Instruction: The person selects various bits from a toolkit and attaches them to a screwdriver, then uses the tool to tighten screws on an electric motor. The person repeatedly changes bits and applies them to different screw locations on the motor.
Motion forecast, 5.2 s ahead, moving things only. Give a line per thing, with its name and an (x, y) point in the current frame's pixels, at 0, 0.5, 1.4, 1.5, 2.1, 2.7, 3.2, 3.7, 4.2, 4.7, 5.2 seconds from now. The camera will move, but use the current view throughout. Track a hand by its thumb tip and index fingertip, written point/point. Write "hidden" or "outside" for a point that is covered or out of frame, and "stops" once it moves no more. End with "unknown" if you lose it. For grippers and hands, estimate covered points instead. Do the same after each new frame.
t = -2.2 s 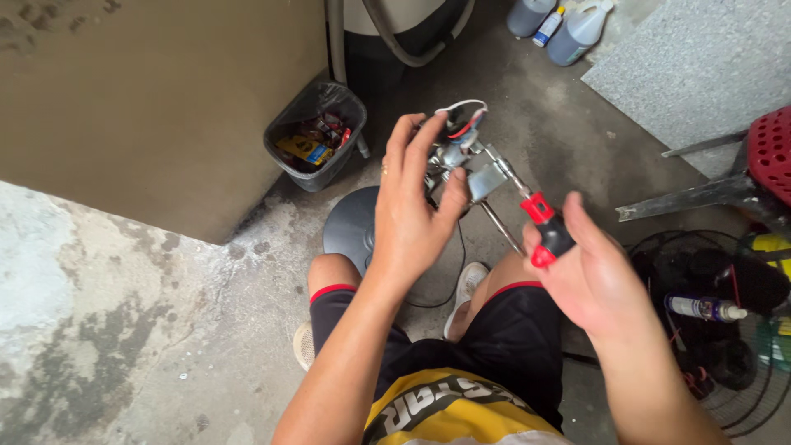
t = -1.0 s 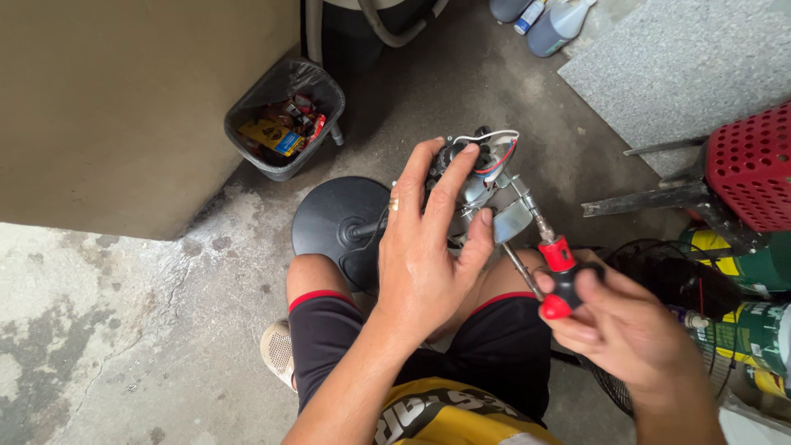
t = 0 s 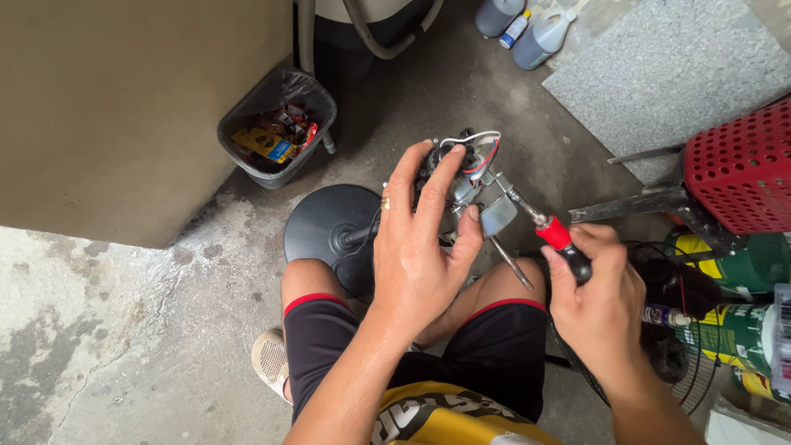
red and black ratchet screwdriver: (559, 240) (555, 252) (558, 267) (557, 265) (578, 347) (590, 410) (597, 427) (597, 434) (600, 432) (605, 401) (607, 356)
stand fan with exposed motor: (470, 190) (468, 190) (478, 178) (478, 178) (542, 289) (559, 344) (560, 354) (554, 354) (552, 345) (544, 327) (477, 203)
chrome socket bit: (514, 197) (515, 198) (554, 243) (552, 238) (558, 318) (568, 372) (576, 380) (576, 381) (573, 362) (567, 327) (604, 337)
left hand: (472, 214)/(458, 151) (473, 214)/(457, 151) (491, 242)/(419, 141) (484, 248)/(409, 111) (532, 328)/(529, 248) (546, 382)/(557, 319) (550, 402)/(562, 337) (543, 404)/(561, 339) (535, 392)/(561, 321) (531, 374)/(551, 295) (486, 262)/(464, 144)
right hand: (547, 255)/(581, 239) (540, 268)/(574, 245) (550, 286)/(567, 264) (552, 284)/(567, 261) (570, 365)/(592, 337) (582, 432)/(601, 401) (571, 428)/(618, 419) (582, 437)/(617, 423) outside/(603, 418) (614, 430)/(609, 388) (593, 372)/(616, 353)

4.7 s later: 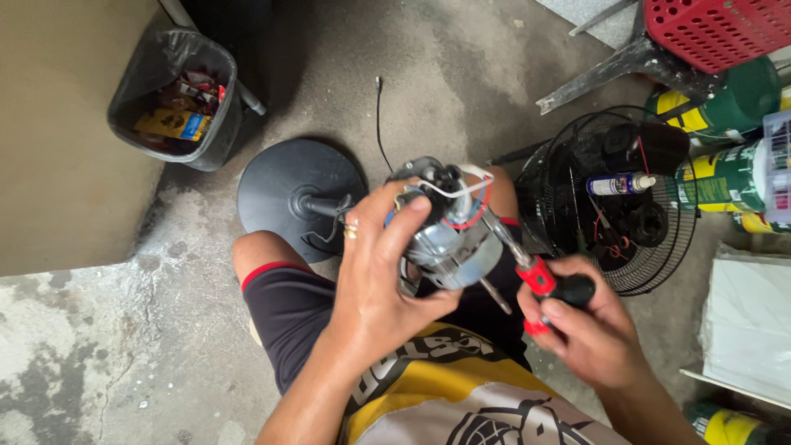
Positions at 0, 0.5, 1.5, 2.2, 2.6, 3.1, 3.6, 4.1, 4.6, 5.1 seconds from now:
red and black ratchet screwdriver: (543, 283) (530, 240) (390, 240) (290, 267) (310, 272) (326, 258) (308, 259) (290, 274) (308, 262) (302, 275)
stand fan with exposed motor: (445, 232) (340, 123) (285, 108) stops
chrome socket bit: (493, 222) (523, 221) (362, 216) (42, 251) hidden hidden hidden hidden hidden hidden
left hand: (451, 283)/(419, 198) (369, 185)/(275, 58) (353, 246)/(346, 220) (60, 244)/(48, 241) outside outside outside outside outside outside
right hand: (554, 308)/(545, 270) (521, 260)/(537, 233) (386, 259)/(379, 225) (285, 246)/(273, 255) (309, 261)/(292, 260) (330, 252)/(311, 247) (305, 250)/(287, 248) (288, 267)/(270, 263) (311, 256)/(291, 249) (304, 277)/(287, 271)

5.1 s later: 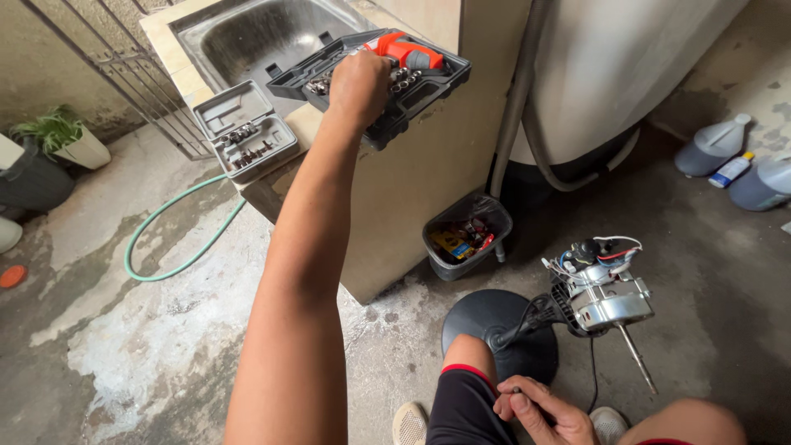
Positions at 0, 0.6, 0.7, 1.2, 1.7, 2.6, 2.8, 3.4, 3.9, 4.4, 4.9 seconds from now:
red and black ratchet screwdriver: (515, 398) (518, 404) (520, 404) (534, 398) (550, 414) (583, 434) (601, 435) (680, 439) outside outside outside
small chrome socket: hidden hidden hidden (442, 240) (487, 286) (559, 336) (566, 337) (647, 364) (730, 403) (726, 398) (692, 398)
left hand: (386, 81)/(380, 78) (379, 75)/(370, 72) (354, 34)/(360, 39) (431, 244)/(439, 224) (484, 297)/(480, 275) (557, 349)/(544, 314) (566, 352)/(569, 329) (637, 368)/(647, 354) (710, 392)/(729, 384) (711, 388)/(710, 382) (676, 382)/(668, 379)
right hand: (518, 401)/(504, 385) (520, 406)/(506, 391) (521, 407)/(507, 393) (541, 398)/(522, 384) (554, 414)/(535, 398) (588, 434)/(565, 414) (610, 436)/(585, 403) outside/(694, 420) outside/(740, 435) outside/(749, 437) outside/(763, 444)

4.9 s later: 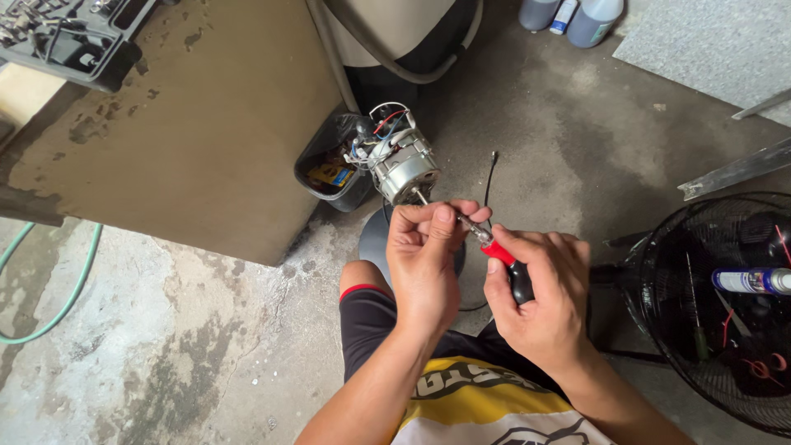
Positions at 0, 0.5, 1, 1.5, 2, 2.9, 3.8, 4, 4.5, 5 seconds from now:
red and black ratchet screwdriver: (503, 256) (491, 271) (490, 265) (493, 260) (485, 269) (518, 222) (517, 218) (525, 213) (506, 218) (521, 217)
small chrome socket: (462, 219) (449, 219) (453, 225) hidden hidden hidden (455, 228) (447, 230) (460, 240) (452, 234)
dark metal screwdriver bit: hidden hidden hidden (461, 230) (454, 239) (476, 229) (478, 233) (500, 227) (475, 238) (484, 226)
left hand: (444, 211)/(443, 212) (437, 218)/(437, 217) (439, 218)/(440, 217) (426, 221)/(431, 210) (434, 222)/(440, 222) (459, 226)/(464, 239) (435, 224)/(449, 213) (454, 236)/(437, 213) (462, 244)/(434, 223) (461, 241)/(445, 225)
right hand: (492, 260)/(499, 231) (504, 263)/(479, 245) (485, 275)/(483, 246) (483, 269)/(485, 240) (474, 270)/(468, 239) (473, 240)/(483, 217) (473, 241)/(478, 227) (494, 239)/(493, 222) (468, 251)/(470, 234) (481, 240)/(486, 226)

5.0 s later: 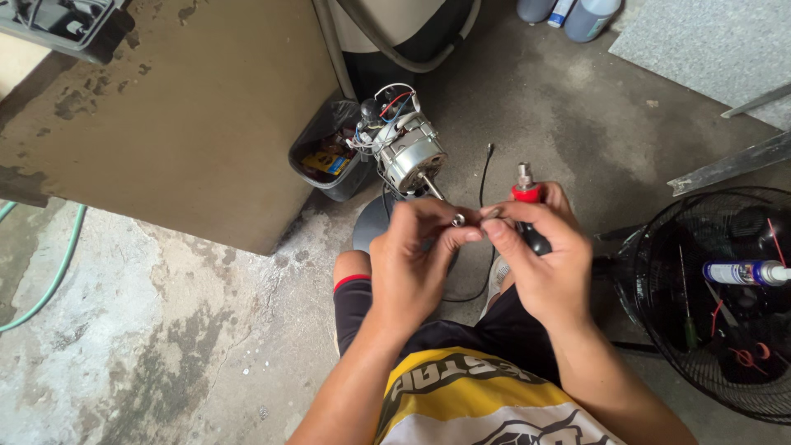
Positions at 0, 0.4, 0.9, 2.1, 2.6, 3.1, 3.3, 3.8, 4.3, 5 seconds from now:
red and black ratchet screwdriver: (528, 204) (529, 208) (514, 211) (502, 247) (499, 246) (499, 242) (499, 246) (510, 248) (507, 256) (495, 261)
small chrome socket: (459, 220) (479, 228) (465, 229) hidden hidden hidden hidden hidden hidden hidden
dark metal screwdriver bit: (491, 213) (488, 228) (481, 232) (483, 228) (480, 224) (480, 225) (480, 226) (483, 233) (473, 238) (472, 233)
left hand: (468, 228)/(452, 211) (478, 239)/(479, 218) (474, 239)/(470, 224) (478, 228)/(489, 221) (473, 226)/(488, 220) (474, 217)/(481, 207) (445, 198)/(457, 195) (476, 219)/(472, 216) (463, 225)/(456, 219) (468, 231)/(459, 225)
right hand: (487, 226)/(493, 212) (507, 230)/(500, 216) (483, 240)/(491, 226) (491, 269)/(517, 261) (499, 260)/(518, 254) (501, 254)/(490, 220) (499, 260)/(488, 223) (492, 258)/(489, 227) (485, 265)/(482, 234) (482, 272)/(484, 246)

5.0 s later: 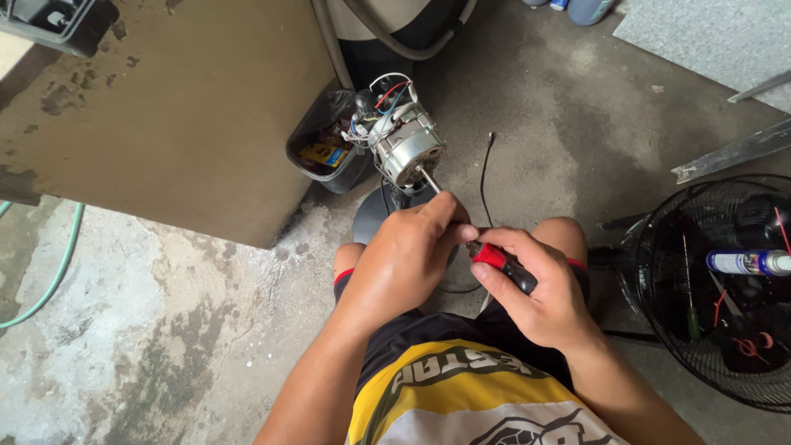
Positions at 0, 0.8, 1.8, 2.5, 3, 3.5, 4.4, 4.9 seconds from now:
red and black ratchet screwdriver: (496, 260) (505, 262) (524, 259) (507, 254) (499, 252) (501, 250) (501, 250) (508, 232)
small chrome socket: hidden (434, 200) (444, 207) (459, 225) (484, 233) (482, 225) (452, 207) hidden
dark metal screwdriver bit: (471, 233) (470, 227) (489, 223) hidden hidden hidden (484, 222) (496, 202)
left hand: (467, 230)/(457, 224) (427, 201)/(444, 177) (440, 217)/(445, 198) (469, 242)/(467, 222) (489, 250)/(502, 228) (484, 239)/(487, 218) (437, 204)/(454, 198) (177, 82)/(168, 75)
right hand: (481, 271)/(484, 245) (491, 272)/(487, 227) (505, 264)/(504, 223) (495, 266)/(490, 229) (506, 270)/(498, 228) (500, 266)/(496, 226) (508, 262)/(494, 226) (514, 242)/(501, 202)

